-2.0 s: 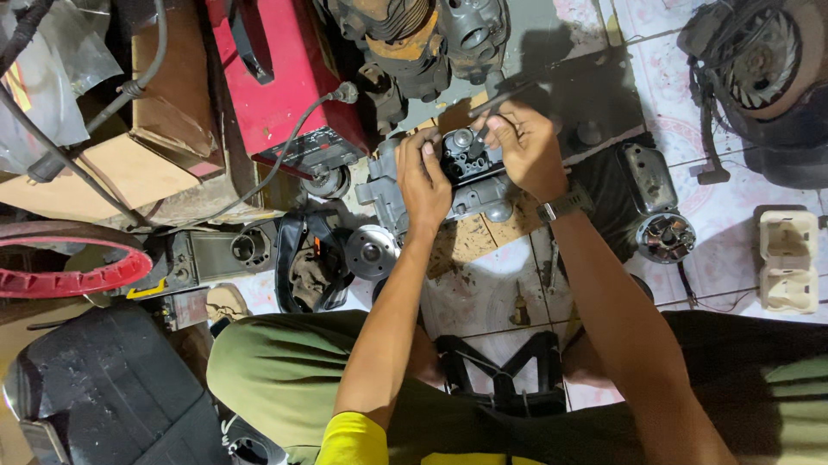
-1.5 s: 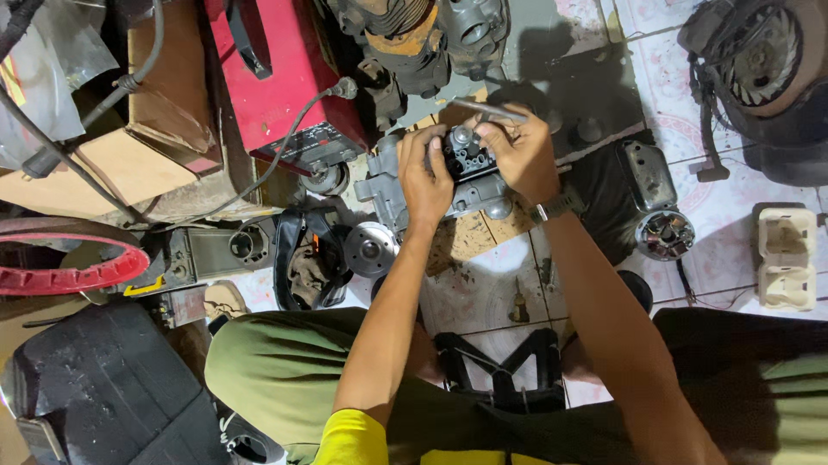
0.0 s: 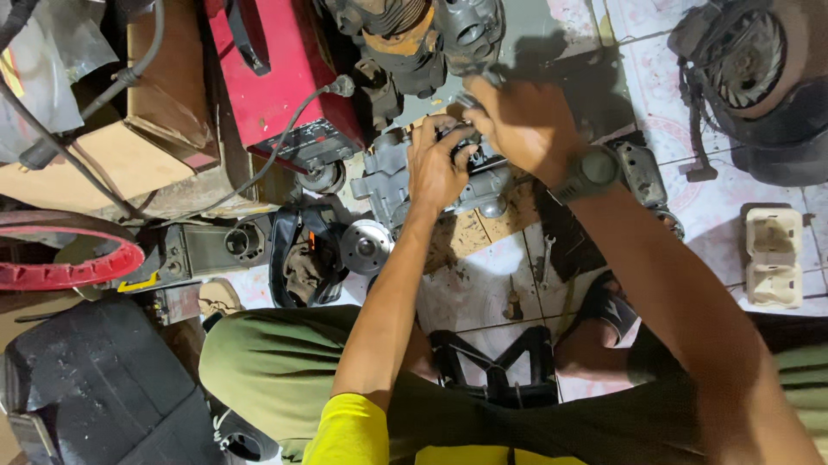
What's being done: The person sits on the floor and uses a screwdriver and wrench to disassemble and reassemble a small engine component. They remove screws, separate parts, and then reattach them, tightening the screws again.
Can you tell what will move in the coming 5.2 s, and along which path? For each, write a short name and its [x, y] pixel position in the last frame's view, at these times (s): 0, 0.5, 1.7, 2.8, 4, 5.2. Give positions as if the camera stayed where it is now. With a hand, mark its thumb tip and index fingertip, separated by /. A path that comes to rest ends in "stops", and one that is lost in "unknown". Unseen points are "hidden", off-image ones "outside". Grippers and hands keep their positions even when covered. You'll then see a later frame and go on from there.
metal T-handle socket wrench: [470, 108] [479, 126] [478, 126] [463, 123] [465, 114] [454, 123]
left hand: [472, 152]/[475, 139] [481, 157]/[476, 136] [485, 152]/[468, 139] [467, 160]/[471, 138] [428, 161]/[443, 125] [434, 170]/[436, 131]
right hand: [468, 115]/[476, 96] [509, 119]/[516, 113] [505, 112]/[522, 114] [479, 125]/[481, 127] [479, 129]/[478, 124] [445, 128]/[480, 124]

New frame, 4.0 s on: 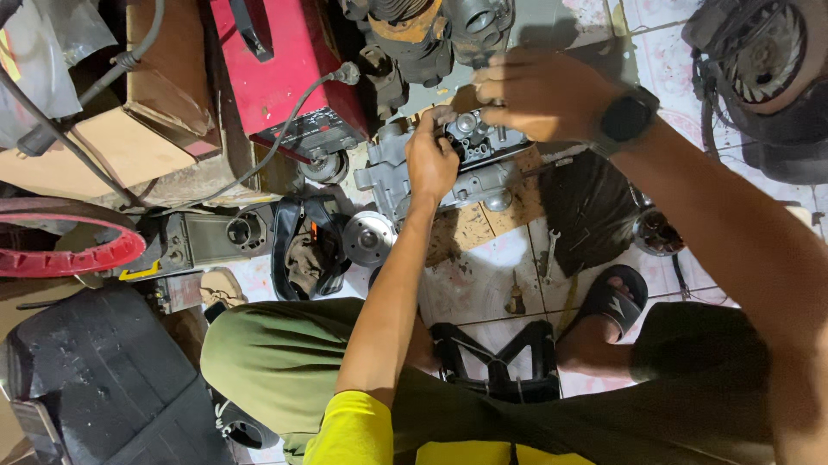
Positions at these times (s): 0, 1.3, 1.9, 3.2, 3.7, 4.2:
metal T-handle socket wrench: [476, 103] [463, 113] [612, 154] [557, 155] [557, 155] hidden
left hand: [435, 152]/[452, 115] [441, 161]/[444, 120] [440, 144]/[445, 120] [436, 145]/[446, 124] [415, 141]/[426, 115] [425, 162]/[437, 146]
right hand: [490, 120]/[488, 114] [453, 118]/[490, 114] [662, 136]/[660, 133] [579, 200]/[590, 189] [631, 179]/[649, 174] [512, 134]/[532, 115]

